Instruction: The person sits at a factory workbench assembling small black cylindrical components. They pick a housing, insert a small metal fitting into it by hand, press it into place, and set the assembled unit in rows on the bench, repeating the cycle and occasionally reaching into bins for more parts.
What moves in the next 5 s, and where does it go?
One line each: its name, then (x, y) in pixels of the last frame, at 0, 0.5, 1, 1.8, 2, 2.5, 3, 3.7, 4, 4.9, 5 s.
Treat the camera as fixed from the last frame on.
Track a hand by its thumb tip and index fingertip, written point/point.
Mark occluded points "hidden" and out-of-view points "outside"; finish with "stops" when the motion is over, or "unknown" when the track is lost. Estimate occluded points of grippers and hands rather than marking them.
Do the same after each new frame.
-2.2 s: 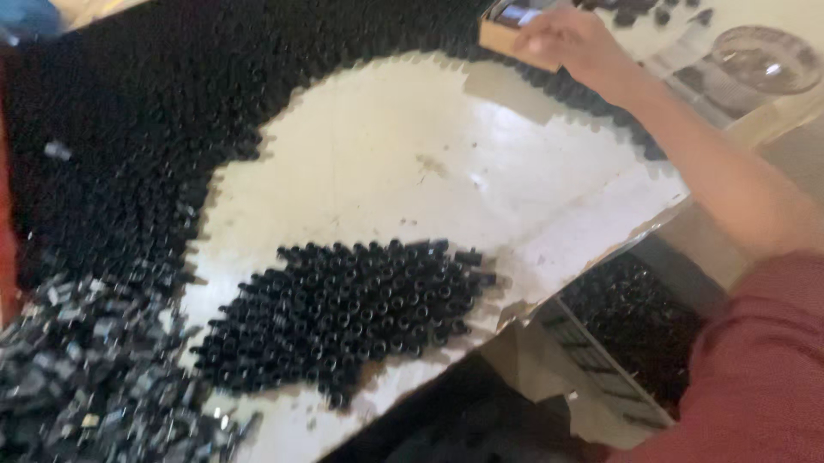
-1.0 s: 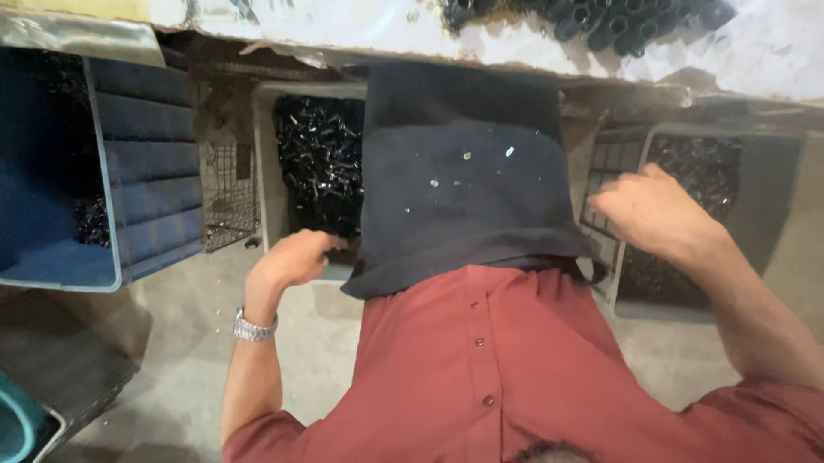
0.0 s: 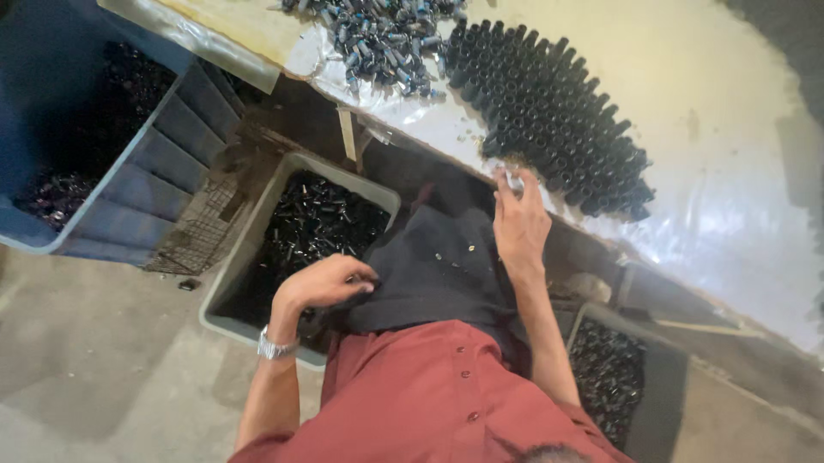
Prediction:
small grey and black component: hidden hidden (424, 110) (484, 211) (487, 209) (501, 216) (518, 225) (528, 206) (515, 204) (394, 221) hidden
right hand: (498, 197)/(498, 175) (529, 196)/(529, 191) (503, 213)/(506, 208) (494, 209)/(499, 205) (496, 214)/(500, 209) (505, 229)/(512, 223) (522, 221)/(516, 221) (534, 216)/(531, 206) (522, 218)/(522, 215) (495, 206)/(501, 182) (492, 200)/(504, 170)

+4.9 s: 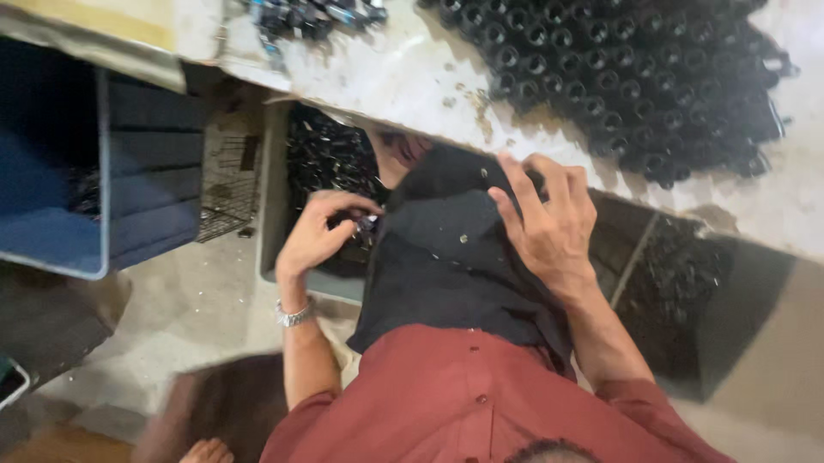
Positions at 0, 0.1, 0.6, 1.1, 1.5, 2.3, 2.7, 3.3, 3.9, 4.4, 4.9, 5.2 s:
small grey and blue component: hidden hidden hidden (485, 168) (509, 177) (525, 177) (526, 182) (520, 210) (568, 205) (512, 220) (485, 227) (504, 243)
left hand: (361, 230)/(378, 203) (336, 221)/(345, 191) (324, 26)/outside (471, 159)/(480, 151) (492, 180)/(500, 183) (506, 193)/(511, 193) (506, 201)/(513, 199) (503, 221)/(503, 223) (509, 110)/(488, 92) (493, 232)/(478, 213) (474, 218)/(472, 202) (486, 235)/(500, 223)
right hand: (490, 199)/(495, 165) (486, 186)/(497, 144) (523, 175)/(522, 154) (526, 180)/(530, 172) (518, 183)/(522, 179) (539, 179)/(543, 177) (538, 184)/(543, 179) (516, 202)/(513, 187) (577, 225)/(569, 201) (528, 231)/(529, 222) (498, 238)/(504, 230) (499, 243)/(523, 240)

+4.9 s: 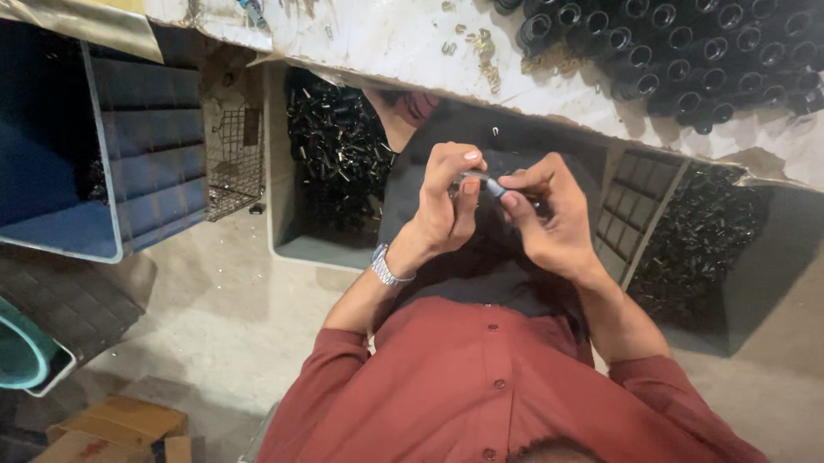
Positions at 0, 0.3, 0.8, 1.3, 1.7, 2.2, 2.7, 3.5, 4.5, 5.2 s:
small grey and blue component: (493, 186) (515, 204) hidden hidden hidden hidden hidden hidden hidden hidden
small grey and blue component: hidden hidden hidden hidden hidden hidden hidden (534, 156) (573, 155) (356, 155)
left hand: (479, 177)/(476, 158) (495, 196)/(510, 181) (343, 197)/(360, 165) outside outside (383, 9)/outside outside (514, 156)/(528, 163) (523, 150)/(545, 113) (355, 145)/(360, 114)
right hand: (508, 198)/(515, 189) (510, 204)/(536, 199) (500, 143)/(506, 105) (510, 112)/(515, 99) (554, 141)/(560, 127) (523, 137)/(522, 123) (531, 131)/(531, 116) (547, 157)/(561, 152) (587, 174)/(575, 154) (491, 142)/(508, 97)

